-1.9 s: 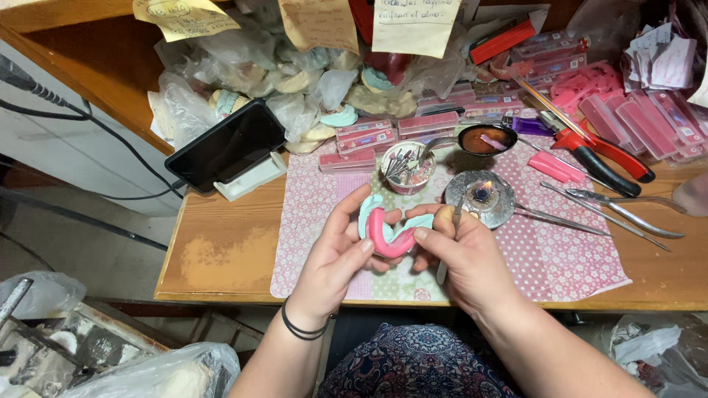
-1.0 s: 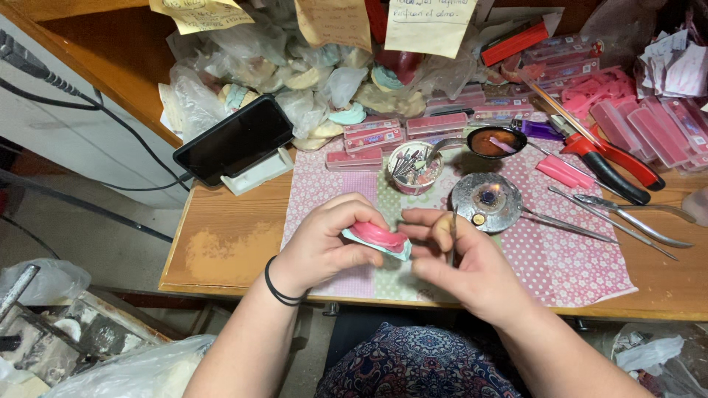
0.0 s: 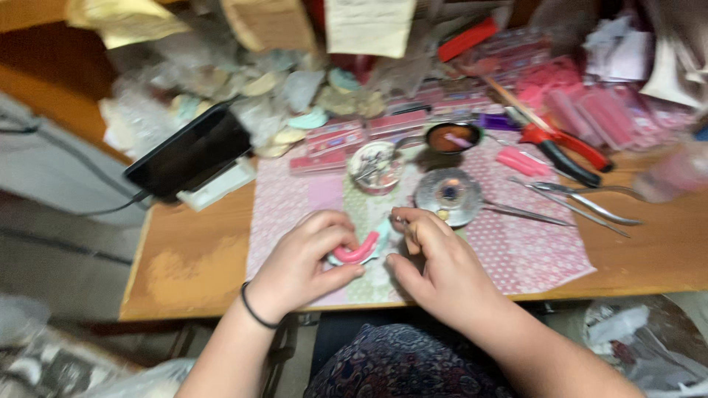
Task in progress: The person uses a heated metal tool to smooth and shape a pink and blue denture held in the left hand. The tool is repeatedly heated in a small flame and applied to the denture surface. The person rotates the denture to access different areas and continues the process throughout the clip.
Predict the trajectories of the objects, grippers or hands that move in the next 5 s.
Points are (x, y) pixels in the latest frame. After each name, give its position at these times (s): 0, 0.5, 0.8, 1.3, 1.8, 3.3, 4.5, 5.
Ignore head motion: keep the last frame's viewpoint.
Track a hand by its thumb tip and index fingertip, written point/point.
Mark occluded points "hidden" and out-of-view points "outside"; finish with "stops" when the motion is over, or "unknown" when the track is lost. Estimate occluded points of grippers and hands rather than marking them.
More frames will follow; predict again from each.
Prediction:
light blue dental cast: (371, 245) (352, 242) (352, 242) (361, 232) (351, 245) (351, 233) stops
flat-handled steel scalpel: (407, 230) (557, 176) (540, 186) (571, 175) (420, 245) (382, 246) (381, 243) (403, 241)
left hand: (364, 270)/(354, 251) (361, 277)/(333, 205) (363, 272)/(331, 207) (362, 261)/(371, 207) (350, 241)/(343, 202) (375, 271)/(370, 253) (376, 272)/(371, 251) (378, 277)/(364, 257)
right hand: (392, 260)/(414, 255) (573, 193)/(574, 167) (551, 196)/(558, 183) (574, 182)/(583, 174) (434, 268)/(430, 244) (396, 265)/(384, 245) (400, 265)/(388, 245) (413, 258)/(408, 236)

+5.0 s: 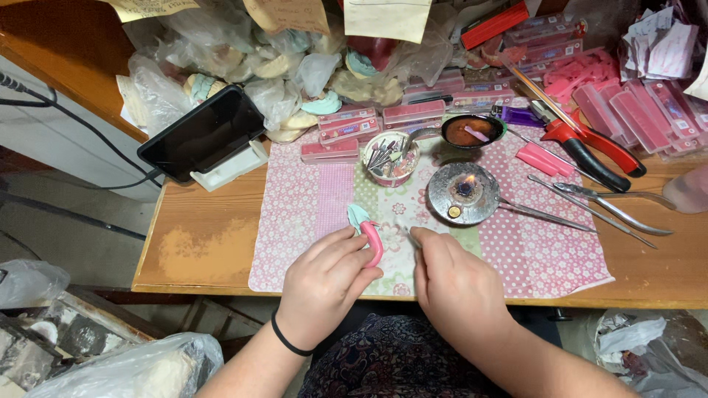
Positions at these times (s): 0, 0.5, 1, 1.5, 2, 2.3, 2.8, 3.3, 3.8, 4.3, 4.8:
pink wax denture rim: (375, 245) (364, 242) (356, 239) (330, 227) (366, 243) (367, 244) (363, 250) (348, 223) (386, 215) (381, 231) (396, 218)
light blue dental cast: (360, 224) (355, 232) (363, 247) (363, 247) (354, 240) (353, 234) (351, 244) (354, 198) (347, 199) (340, 201) (331, 203)
flat-handled steel scalpel: (412, 238) (379, 220) (417, 247) (417, 247) (417, 247) (409, 240) (491, 241) (515, 237) (538, 241) stops
thin metal wax spatula: (548, 217) (548, 217) (548, 217) (548, 217) (548, 217) (548, 217) (548, 217) (535, 219) (601, 196) (435, 274) (427, 252)
left hand: (383, 273)/(371, 251) (367, 268)/(358, 252) (353, 266)/(348, 254) (333, 255)/(322, 241) (368, 266)/(352, 249) (374, 267)/(357, 251) (365, 272)/(336, 237) (341, 240)/(337, 226) (368, 230)/(379, 217) (383, 247)/(394, 190) (391, 239)/(398, 222)
right hand: (421, 256)/(417, 233) (376, 232)/(370, 198) (457, 185)/(442, 177) (518, 103)/(515, 92) (483, 245)/(488, 246) (424, 266)/(421, 252) (521, 260)/(513, 247) (545, 226)/(549, 215) (588, 220)/(556, 199) (407, 264)/(415, 253) (407, 259)/(417, 256)

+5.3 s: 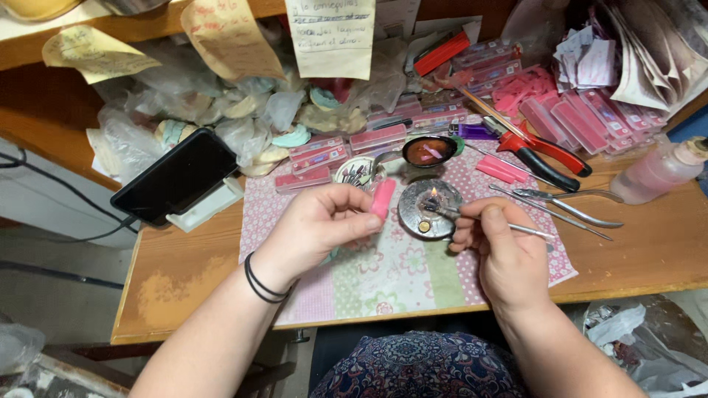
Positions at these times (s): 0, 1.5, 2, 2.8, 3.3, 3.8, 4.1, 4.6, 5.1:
pink wax denture rim: (382, 201) (409, 238) (401, 228) (397, 228) stops
thin metal wax spatula: (494, 223) (542, 212) (488, 200) (480, 201) (478, 202) (480, 201) (480, 200) (474, 172) (471, 172)
left hand: (382, 225)/(379, 215) (400, 260)/(401, 249) (397, 249)/(401, 238) (392, 254)/(389, 238) stops
right hand: (490, 206)/(464, 209) (511, 210)/(509, 180) (490, 198)/(466, 190) (501, 197)/(477, 197) (501, 198)/(478, 197) (501, 200)/(478, 197) (501, 200)/(479, 198) (504, 169)/(486, 170) (506, 172)/(490, 171)

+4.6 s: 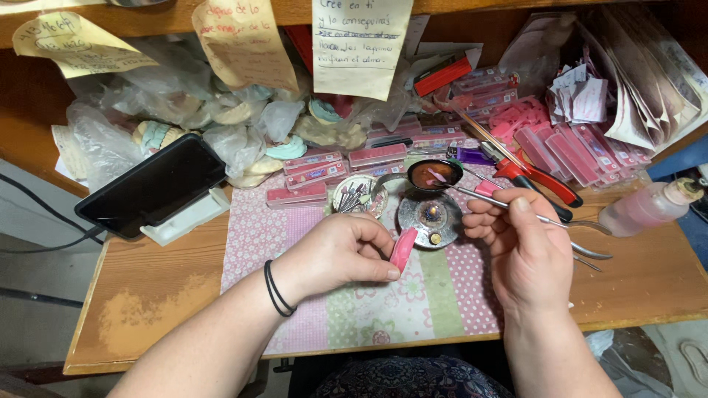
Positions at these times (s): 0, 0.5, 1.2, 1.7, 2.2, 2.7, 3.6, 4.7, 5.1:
thin metal wax spatula: (503, 206) (504, 205) (489, 262) (488, 255) (496, 235) stops
right hand: (517, 199)/(498, 198) (520, 203)/(502, 199) (492, 262)/(474, 254) (501, 257)/(480, 247) (493, 231)/(476, 224) (499, 231)/(481, 224) stops

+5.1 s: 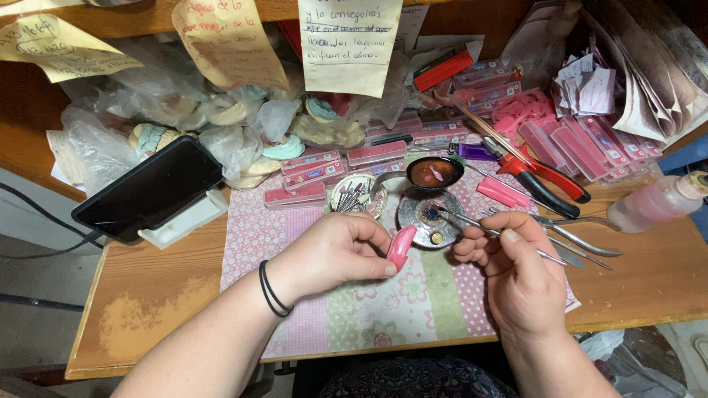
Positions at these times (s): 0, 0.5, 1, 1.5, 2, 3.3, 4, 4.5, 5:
pink wax denture rim: (399, 249) (400, 249) (399, 248) (400, 247) (401, 244) (404, 251) (404, 257) (405, 263) (405, 265)
thin metal wax spatula: (500, 235) (500, 236) (500, 236) (501, 236) (486, 267) (485, 267) (488, 270) (495, 261) (491, 262)
left hand: (395, 272)/(391, 259) (396, 272)/(392, 259) (395, 272)/(391, 259) (395, 272)/(391, 259) (399, 270)/(393, 258) (396, 273)/(395, 262) (395, 279)/(394, 266) (395, 285)/(397, 274) (393, 286)/(396, 274)
right hand: (503, 234)/(486, 223) (504, 234)/(486, 223) (504, 235)/(487, 224) (504, 235)/(488, 225) (489, 273)/(466, 255) (485, 272)/(461, 258) (488, 274)/(462, 261) (502, 264)/(477, 253) (496, 261)/(471, 255)

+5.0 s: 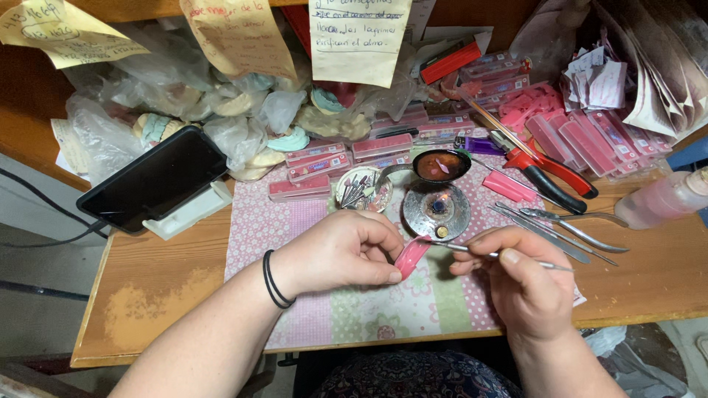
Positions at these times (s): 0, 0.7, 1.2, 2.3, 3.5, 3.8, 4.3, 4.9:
pink wax denture rim: (410, 258) (413, 260) (413, 257) (413, 256) (411, 247) (411, 245) (410, 244) (408, 236)
thin metal wax spatula: (498, 255) (501, 253) (506, 260) (502, 271) (500, 291) (495, 281) (493, 282) (508, 201)
left hand: (399, 279)/(402, 267) (400, 282)/(404, 270) (401, 280)/(406, 265) (402, 279)/(405, 262) (400, 272)/(401, 257) (402, 270)/(401, 256) (403, 268)/(402, 255) (400, 264)/(402, 249)
right hand: (503, 255)/(478, 248) (509, 252)/(484, 247) (516, 267)/(490, 255) (509, 279)/(485, 261) (493, 292)/(467, 279) (493, 287)/(469, 271) (492, 291)/(468, 271) (515, 195)/(498, 189)

